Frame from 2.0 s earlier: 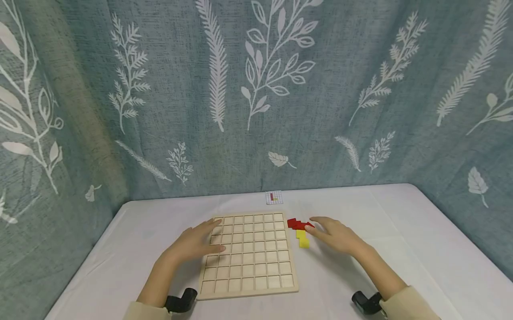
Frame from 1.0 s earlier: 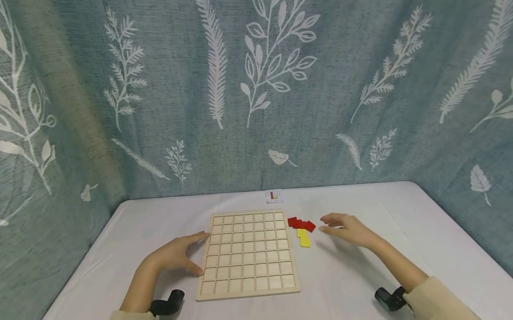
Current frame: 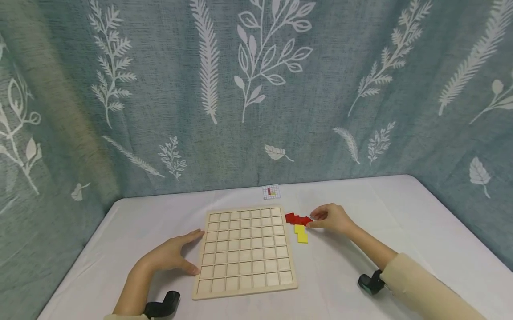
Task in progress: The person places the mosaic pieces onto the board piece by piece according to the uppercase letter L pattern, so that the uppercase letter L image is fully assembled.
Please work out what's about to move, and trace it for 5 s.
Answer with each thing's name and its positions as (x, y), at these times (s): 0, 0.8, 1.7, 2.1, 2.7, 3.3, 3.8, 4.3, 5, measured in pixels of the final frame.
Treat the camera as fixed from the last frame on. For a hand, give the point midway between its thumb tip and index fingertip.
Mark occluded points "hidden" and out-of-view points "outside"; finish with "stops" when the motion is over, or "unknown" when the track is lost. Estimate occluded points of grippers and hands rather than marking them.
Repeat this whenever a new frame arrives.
red square mosaic tile: (308, 221) (312, 222) (306, 221) (284, 223) (250, 221) (240, 222) (236, 222) (234, 223) (232, 224)
right hand: (298, 220) (301, 222) (295, 220) (274, 222) (242, 220) (231, 221) (227, 222) stops

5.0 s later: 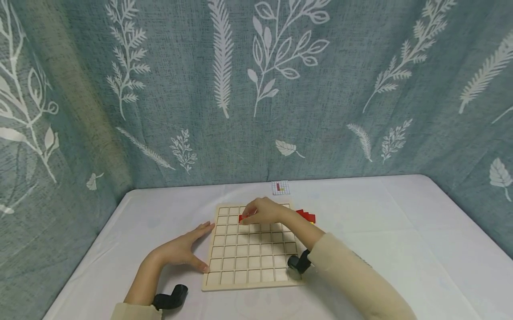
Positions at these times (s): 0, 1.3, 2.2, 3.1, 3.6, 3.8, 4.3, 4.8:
right hand: (233, 219) (287, 225) (302, 217) stops

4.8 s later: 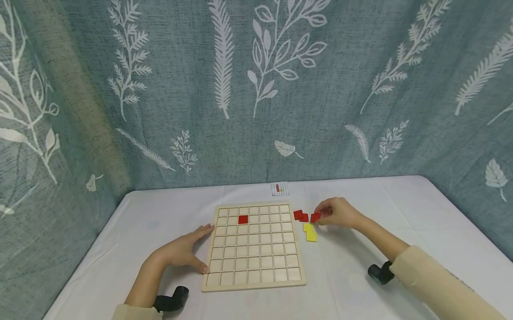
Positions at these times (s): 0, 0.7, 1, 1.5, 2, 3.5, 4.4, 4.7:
red square mosaic tile: (315, 217) (284, 219) (265, 227) (250, 227) (243, 228) stops
right hand: (305, 217) (275, 219) (255, 225) (239, 225) (234, 227) (236, 240) (262, 236) (274, 233)

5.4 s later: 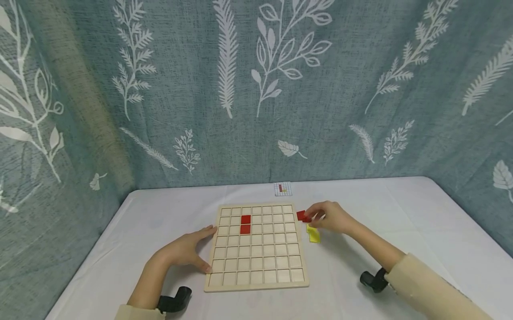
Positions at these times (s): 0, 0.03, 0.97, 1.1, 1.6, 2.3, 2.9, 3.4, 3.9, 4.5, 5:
red square mosaic tile: (307, 219) (307, 219) (307, 217) (307, 217) (317, 216) (317, 217) (325, 217) (327, 217) (312, 221) (290, 226) (268, 224)
right hand: (296, 218) (296, 218) (297, 216) (297, 216) (306, 215) (306, 217) (313, 217) (314, 217) (301, 221) (278, 226) (257, 224)

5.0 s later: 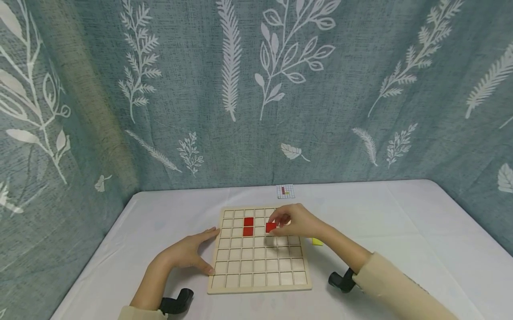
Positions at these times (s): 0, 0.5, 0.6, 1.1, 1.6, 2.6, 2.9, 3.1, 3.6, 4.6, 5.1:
red square mosaic tile: (271, 227) (257, 222) (255, 225) (250, 240) stops
right hand: (260, 226) (246, 222) (245, 225) (241, 238) (236, 239) (241, 242) (248, 244) (254, 242) (272, 235) (291, 217) (291, 213)

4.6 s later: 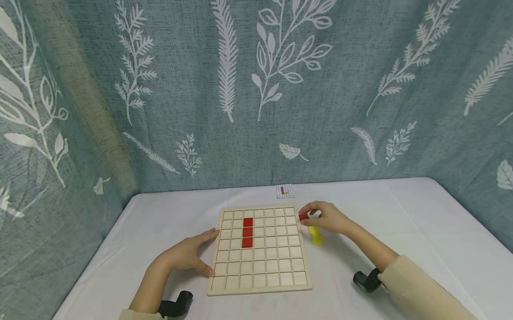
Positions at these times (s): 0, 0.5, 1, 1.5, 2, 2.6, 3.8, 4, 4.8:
red square mosaic tile: (304, 217) (303, 217) (303, 217) (305, 217) (308, 218) (309, 218) (313, 221) (307, 223) (274, 243)
right hand: (290, 217) (290, 213) (289, 213) (292, 216) (297, 216) (298, 217) (302, 221) (298, 223) (266, 242)

